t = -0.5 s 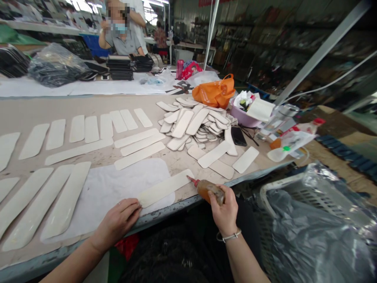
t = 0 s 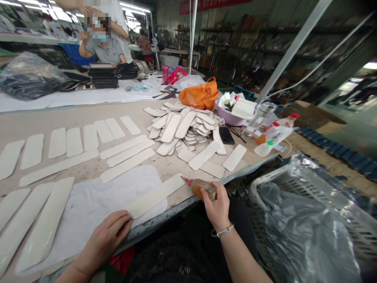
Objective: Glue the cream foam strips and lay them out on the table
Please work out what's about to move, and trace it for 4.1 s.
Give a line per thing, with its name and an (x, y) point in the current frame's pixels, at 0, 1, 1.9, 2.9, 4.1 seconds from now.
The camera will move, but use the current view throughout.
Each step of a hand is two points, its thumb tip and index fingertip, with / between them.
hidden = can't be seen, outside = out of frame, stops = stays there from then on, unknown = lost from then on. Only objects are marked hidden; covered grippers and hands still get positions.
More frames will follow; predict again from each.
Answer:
amber glue bottle with red nozzle: (202, 189) (212, 202) (222, 203) (216, 203) (255, 187)
cream foam strip: (157, 196) (129, 163) stops
cream foam strip: hidden hidden (220, 141) (214, 150) (219, 160)
left hand: (129, 224)/(131, 218) (143, 142)/(139, 143) (205, 142)/(203, 143) (201, 161)/(199, 164) (200, 171)/(199, 174)
right hand: (204, 190)/(209, 184) (220, 200)/(220, 193) (225, 201)/(225, 196) (218, 204)/(221, 196) (260, 186)/(263, 182)

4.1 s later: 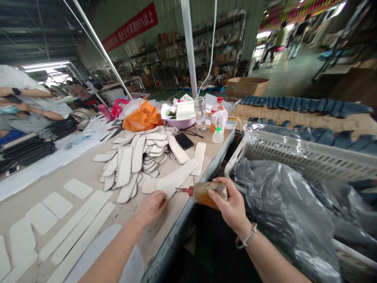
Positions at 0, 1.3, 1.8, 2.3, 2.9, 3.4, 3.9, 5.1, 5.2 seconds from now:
amber glue bottle with red nozzle: (208, 193) (188, 168) (163, 174) (149, 190) (153, 187) (155, 187) (157, 184) (159, 181) (159, 181)
cream foam strip: (177, 176) (160, 200) (150, 224) (138, 257) (137, 248) (133, 252) stops
cream foam strip: (152, 186) (161, 167) (142, 192) (124, 205) (126, 204) (127, 199) (131, 195) (139, 190) (139, 189)
left hand: (164, 201)/(165, 203) (144, 235)/(145, 239) unknown
right hand: (210, 190)/(213, 182) (192, 163)/(195, 161) (165, 170)/(170, 165) (150, 186)/(155, 178) (152, 182)/(159, 177) (154, 182)/(161, 177) (157, 178)/(162, 174) (164, 172)/(169, 170) (164, 172)/(168, 170)

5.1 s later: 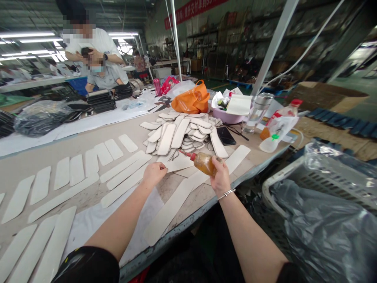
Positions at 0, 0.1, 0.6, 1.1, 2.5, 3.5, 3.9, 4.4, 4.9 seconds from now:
amber glue bottle with red nozzle: (204, 164) (204, 164) (206, 165) (198, 191) (189, 215) (172, 241) (194, 217) (165, 245) (190, 228)
cream foam strip: (170, 209) (170, 209) (170, 209) (167, 214) (158, 221) (164, 216) stops
left hand: (165, 169)/(165, 170) (166, 169)/(165, 169) (158, 184)/(156, 182) (149, 249)/(152, 246) (136, 254)/(143, 247) stops
right hand: (214, 158)/(216, 158) (214, 158)/(215, 158) (215, 159)/(215, 159) (207, 183)/(205, 177) (192, 217)/(194, 208) (177, 241)/(178, 229) (195, 219)/(199, 209) (168, 248)/(169, 234) (194, 227)/(196, 217)

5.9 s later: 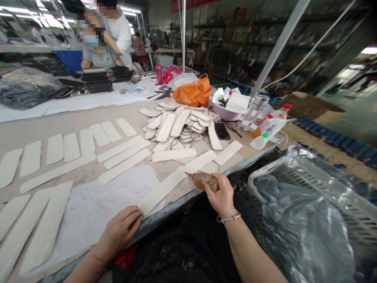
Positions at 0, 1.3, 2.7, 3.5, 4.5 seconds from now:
amber glue bottle with red nozzle: (204, 182) (196, 189) (207, 185) (224, 178) (204, 186)
cream foam strip: (162, 190) (162, 189) (123, 182) stops
cream foam strip: (199, 162) (199, 162) (199, 162) (199, 162) (161, 184)
left hand: (140, 218)/(142, 215) (140, 217)/(143, 214) (90, 205)/(92, 206) (152, 188)/(150, 186) (143, 209)/(141, 210)
right hand: (206, 182)/(210, 176) (198, 188)/(202, 182) (210, 184)/(215, 176) (233, 175)/(234, 173) (210, 182)/(212, 177)

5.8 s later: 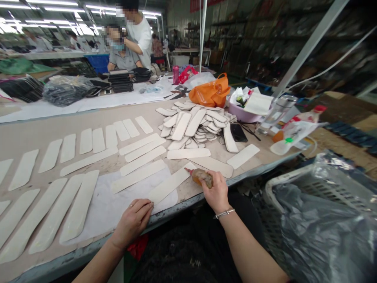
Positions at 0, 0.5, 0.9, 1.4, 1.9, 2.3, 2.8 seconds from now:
amber glue bottle with red nozzle: (201, 178) (182, 194) (177, 202) (203, 187) (185, 195) (204, 184) (212, 180)
right hand: (203, 180)/(206, 173) (184, 195)/(187, 186) (178, 204)/(180, 195) (205, 186)/(208, 180) (189, 196)/(191, 187) (206, 184)/(210, 178) (213, 180)/(218, 175)

